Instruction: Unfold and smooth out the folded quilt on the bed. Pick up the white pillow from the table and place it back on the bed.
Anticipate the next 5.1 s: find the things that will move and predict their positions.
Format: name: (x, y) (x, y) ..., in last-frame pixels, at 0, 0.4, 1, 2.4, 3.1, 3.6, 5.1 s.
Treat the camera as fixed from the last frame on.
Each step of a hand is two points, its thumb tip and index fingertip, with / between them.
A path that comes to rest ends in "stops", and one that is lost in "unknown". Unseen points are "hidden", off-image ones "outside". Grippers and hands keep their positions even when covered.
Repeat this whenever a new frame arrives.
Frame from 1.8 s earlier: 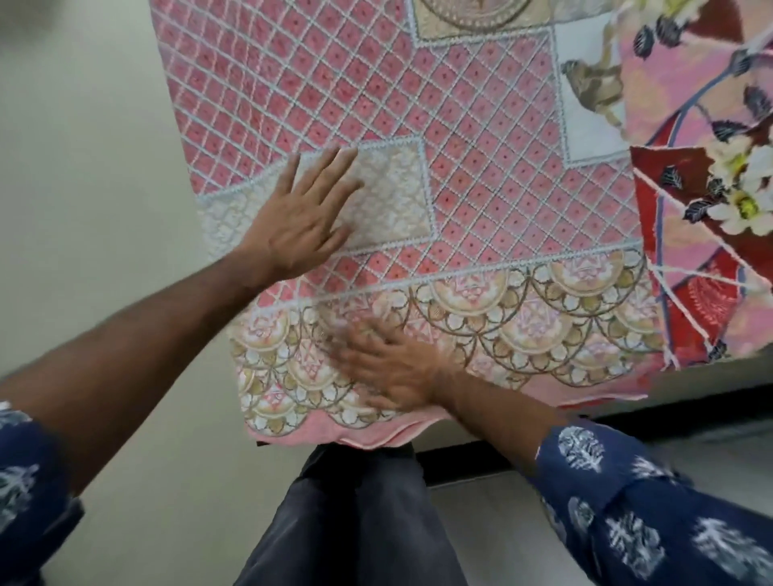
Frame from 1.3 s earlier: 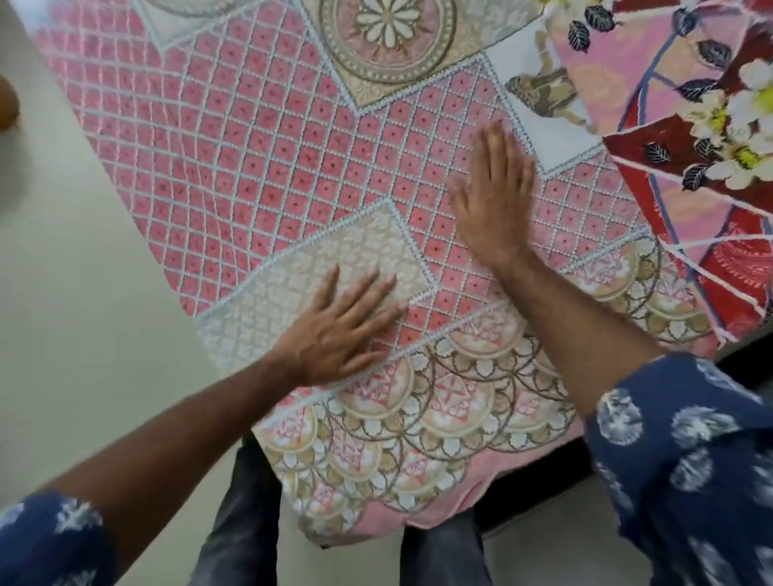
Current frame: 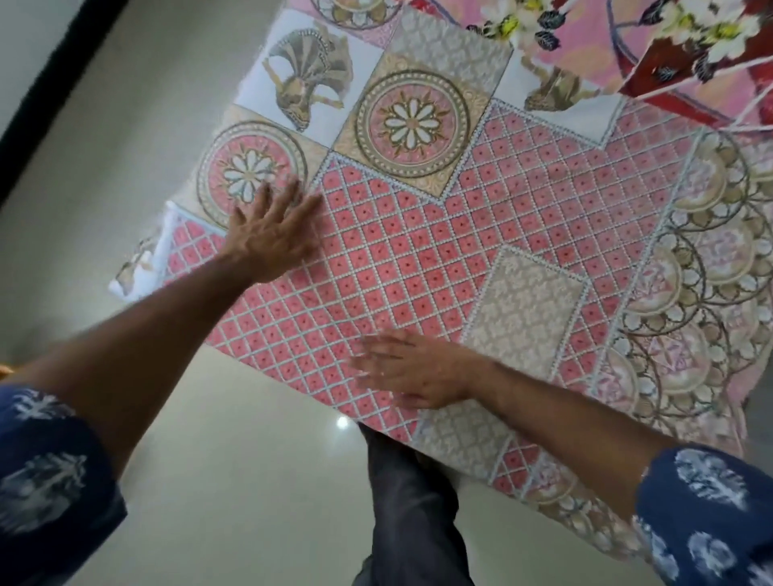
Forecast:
left hand: (321, 240)/(315, 192) (267, 209)/(256, 157) (231, 172)/(220, 105) (313, 23)/(355, 12) outside outside/(355, 12) unknown
right hand: (394, 395)/(357, 370) (349, 183)/(385, 140) (335, 91)/(380, 67) (434, 84)/(479, 88) outside (320, 45)/(344, 62) unknown

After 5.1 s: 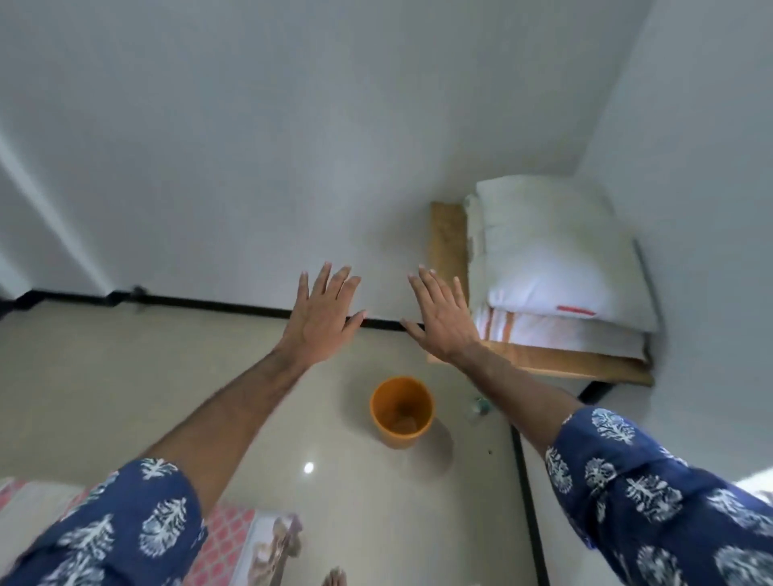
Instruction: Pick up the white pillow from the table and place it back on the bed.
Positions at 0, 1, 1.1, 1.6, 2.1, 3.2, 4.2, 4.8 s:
white pillow: (559, 250) (559, 250) (559, 250) (567, 247) (528, 213) hidden hidden hidden
left hand: (362, 313)/(352, 282) (538, 194)/(524, 183) (536, 203)/(519, 194) (523, 212)/(503, 217) (443, 185)/(423, 203) unknown
right hand: (403, 318)/(415, 274) (603, 209)/(623, 198) (599, 210)/(619, 201) (602, 195)/(609, 216) (539, 137)/(531, 151) unknown

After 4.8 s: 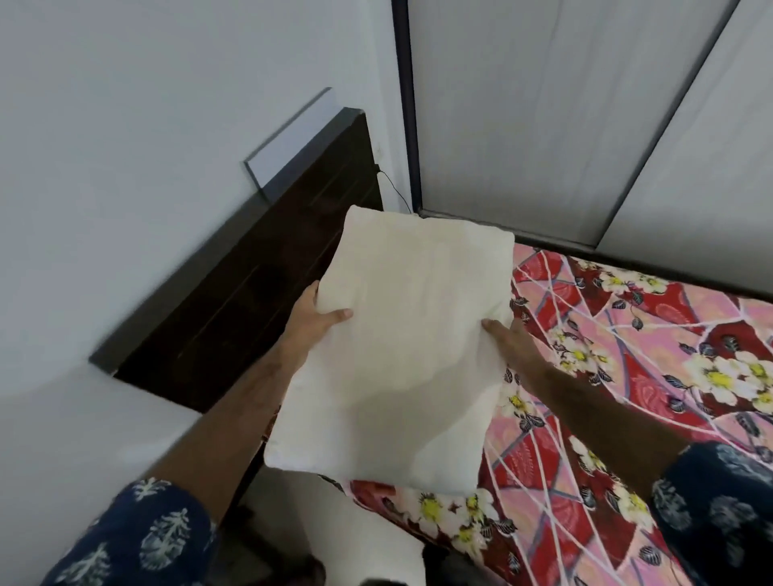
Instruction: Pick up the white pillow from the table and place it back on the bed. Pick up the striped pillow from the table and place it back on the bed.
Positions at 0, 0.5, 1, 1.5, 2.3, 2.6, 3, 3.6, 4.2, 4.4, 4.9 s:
white pillow: (405, 350) (375, 302) (365, 310) (364, 304) (405, 329) stops
left hand: (354, 312)/(337, 288) (333, 266)/(335, 255) (347, 308)/(346, 288) (356, 314)/(355, 303) outside unknown
right hand: (483, 320)/(493, 322) (419, 294)/(431, 295) (378, 311)/(405, 315) (398, 323)/(422, 299) outside unknown

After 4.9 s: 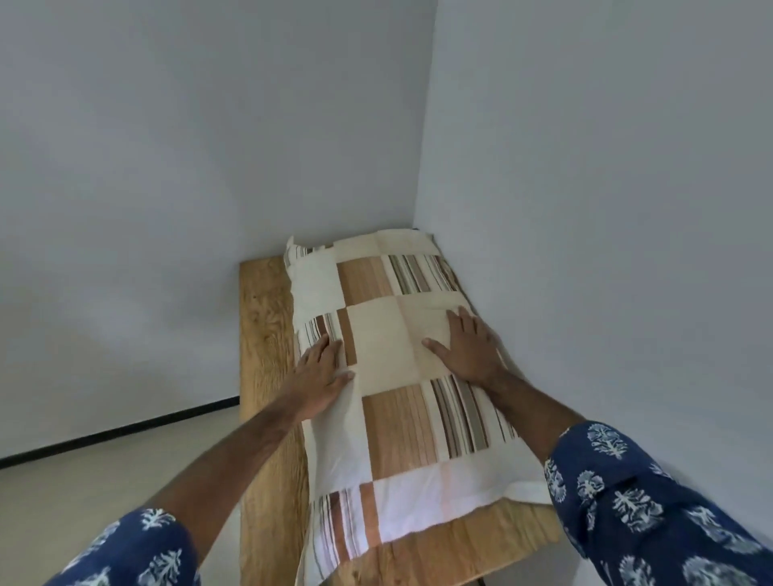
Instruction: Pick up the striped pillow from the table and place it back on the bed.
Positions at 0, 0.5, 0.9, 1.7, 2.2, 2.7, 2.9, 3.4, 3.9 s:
brown striped patchwork pillow: (393, 369) (393, 363) (360, 424) outside hidden hidden hidden hidden hidden
left hand: (350, 369)/(335, 338) (357, 345)/(316, 328) (310, 424)/(254, 411) unknown
right hand: (421, 334)/(452, 310) (408, 302)/(443, 302) (369, 345)/(383, 344) unknown

